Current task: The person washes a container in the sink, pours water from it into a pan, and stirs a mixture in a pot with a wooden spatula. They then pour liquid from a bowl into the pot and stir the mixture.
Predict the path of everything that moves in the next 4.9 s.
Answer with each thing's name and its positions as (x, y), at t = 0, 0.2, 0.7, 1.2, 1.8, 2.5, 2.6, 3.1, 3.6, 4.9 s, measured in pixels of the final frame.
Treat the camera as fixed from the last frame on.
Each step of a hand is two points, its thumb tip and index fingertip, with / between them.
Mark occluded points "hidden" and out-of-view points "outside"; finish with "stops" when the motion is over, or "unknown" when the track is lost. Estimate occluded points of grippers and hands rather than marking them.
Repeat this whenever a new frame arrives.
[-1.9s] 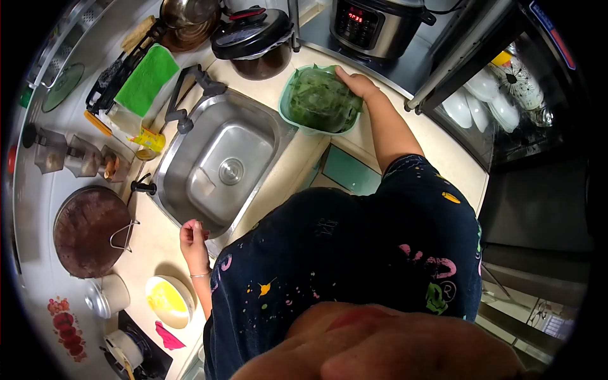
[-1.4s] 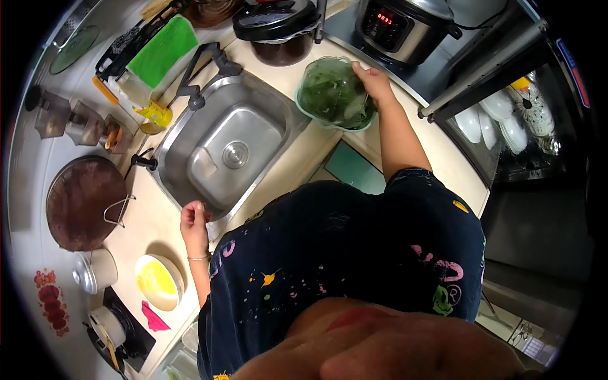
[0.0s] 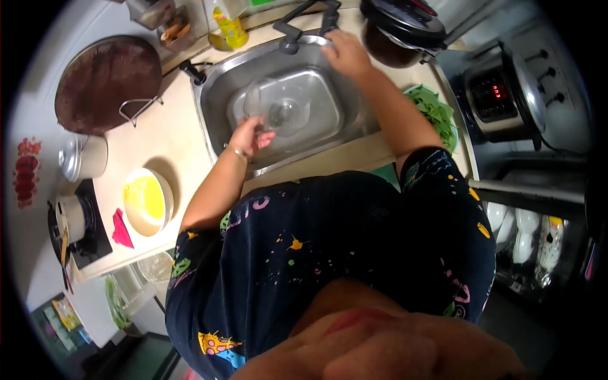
clear plastic container: (269, 104) (271, 90) (274, 96) (287, 91) (280, 101) (244, 81) (250, 93) (259, 103) (254, 107) (264, 101)
left hand: (262, 114)/(262, 118) (262, 94)/(258, 96) (247, 109)/(250, 96) (264, 101)/(267, 103) (265, 111)/(269, 114) (230, 100)/(210, 87) (239, 109)/(229, 105) (250, 118)/(253, 121) (249, 121)/(251, 123) (255, 117)/(259, 120)
right hand: (327, 46)/(327, 34) (320, 43)/(320, 32) (294, 75)/(302, 63) (306, 89)/(306, 74) (304, 91)/(301, 88) (333, 46)/(344, 39) (331, 45)/(343, 37) (323, 53)/(331, 48) (315, 49)/(333, 34) (316, 49)/(335, 36)

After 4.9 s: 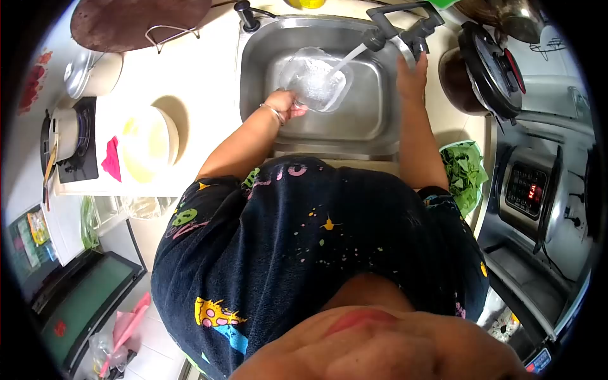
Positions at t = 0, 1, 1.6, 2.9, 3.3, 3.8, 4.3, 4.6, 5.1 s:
clear plastic container: (315, 80) (315, 83) (313, 83) (320, 91) (307, 102) (341, 88) (291, 62) (206, 72) (114, 107)
silver faucet lever: (404, 50) (405, 51) (404, 51) (398, 45) (390, 62) (390, 62) hidden hidden hidden
left hand: (298, 93)/(302, 97) (297, 100)/(300, 100) (295, 100)/(299, 100) (296, 108)/(299, 106) (282, 124)/(286, 122) (260, 154)/(257, 136) (201, 219)/(202, 217) (188, 224)/(187, 222) (212, 246)/(214, 248)
right hand: (398, 57)/(422, 53) (398, 57)/(423, 54) (397, 57)/(422, 55) (385, 59)/(408, 52) (335, 119)/(328, 108) (365, 122)/(364, 91) (319, 72)/(309, 67) (231, 65)/(221, 66) (125, 96)/(124, 104)

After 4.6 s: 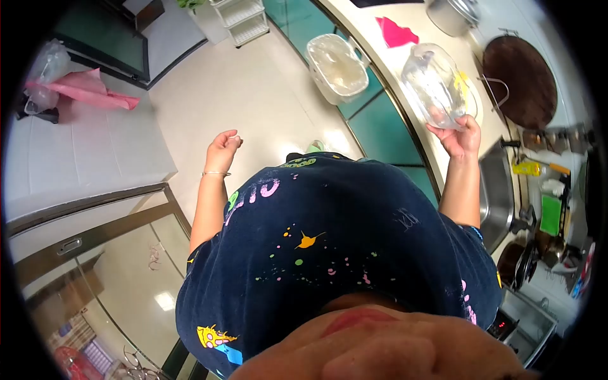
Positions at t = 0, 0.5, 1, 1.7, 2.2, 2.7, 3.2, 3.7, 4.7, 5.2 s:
clear plastic container: (436, 86) outside outside outside outside outside outside outside (376, 25) (396, 31)
left hand: (237, 137)/(236, 133) (209, 167)/(207, 169) (175, 111)/(176, 114) (201, 44)/(201, 49) (213, 20)/(212, 25) (219, 15)/(218, 20) (223, 13)/(221, 18) outside outside outside
right hand: (460, 116)/(445, 99) outside outside outside outside outside outside outside (363, 26)/(375, 37) (388, 36)/(404, 46)

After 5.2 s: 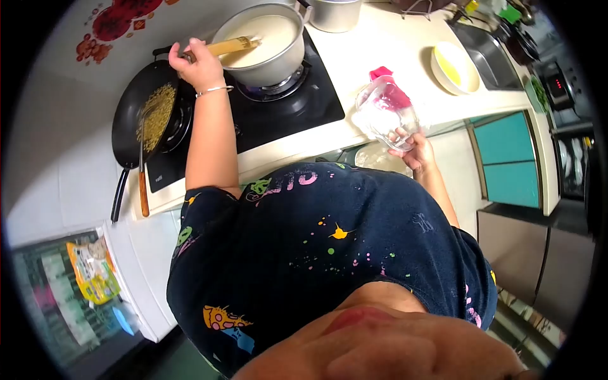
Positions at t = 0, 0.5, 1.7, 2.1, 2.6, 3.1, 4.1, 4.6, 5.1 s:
wooden spatula: (225, 47) (217, 45) (206, 44) (209, 42) (227, 43) (209, 50) (215, 49) (204, 50) (223, 47)
left hand: (196, 41)/(182, 46) (176, 31)/(170, 38) (173, 30)/(166, 37) (175, 32)/(170, 41) (186, 35)/(180, 40) (170, 35)/(164, 40) (174, 35)/(169, 41) (166, 40)/(161, 47) (182, 39)/(175, 45)
right hand: (408, 139)/(408, 118) (403, 129)/(402, 112) stops

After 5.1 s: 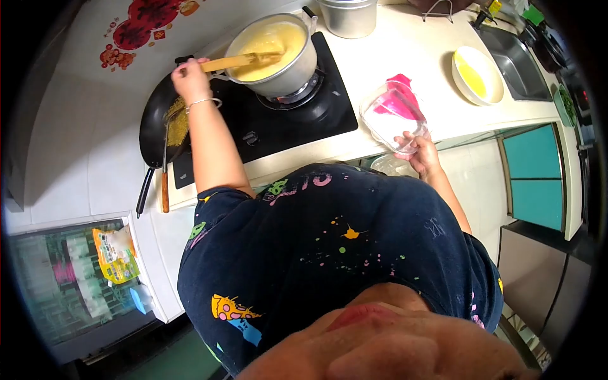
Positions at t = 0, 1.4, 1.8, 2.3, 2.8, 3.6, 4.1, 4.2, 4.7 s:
clear plastic container: (394, 117) (517, 86) (519, 85) (521, 87) (492, 104) (417, 110) (418, 80) (420, 73) (416, 51)
wooden spatula: (231, 63) (235, 65) (237, 67) (220, 68) (221, 64) (230, 61) (225, 70) (216, 71) (235, 62)
left hand: (192, 58)/(187, 64) (195, 63)/(190, 69) (194, 65)/(190, 71) (183, 59)/(178, 65) (191, 62)/(187, 69) (193, 60)/(189, 66) (183, 62)/(179, 67) (179, 64)/(176, 71) (195, 64)/(191, 71)
right hand: (411, 138)/(413, 125) (521, 97)/(534, 108) (523, 96)/(537, 109) (524, 98)/(539, 113) (497, 121)/(492, 118) (442, 129)/(444, 118) (435, 90)/(432, 88) (431, 82)/(428, 80) (424, 65)/(424, 68)

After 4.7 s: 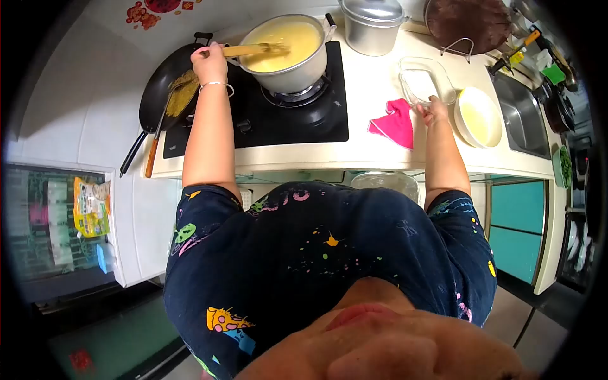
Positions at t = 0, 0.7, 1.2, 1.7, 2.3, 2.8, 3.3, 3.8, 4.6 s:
wooden spatula: (247, 50) (245, 45) (247, 54) (245, 52) (243, 48) (225, 44) stops
white bowl of yellow mixture: (478, 118) (478, 118) (477, 119) (480, 122) (452, 62) (377, 18) (342, 5) outside outside
left hand: (210, 42)/(204, 48) (218, 34)/(212, 39) (206, 37)/(207, 41) (208, 38)/(208, 42) (214, 26)/(210, 29) (201, 25)/(199, 29) (201, 24)/(199, 27) (199, 26)/(197, 29) (195, 28)/(193, 31)
right hand: (429, 96)/(428, 99) (446, 158)/(446, 158) (485, 136)/(475, 142) (483, 145)/(476, 143) (470, 88)/(463, 91) (398, 38)/(390, 39) (361, 11)/(358, 16) outside outside

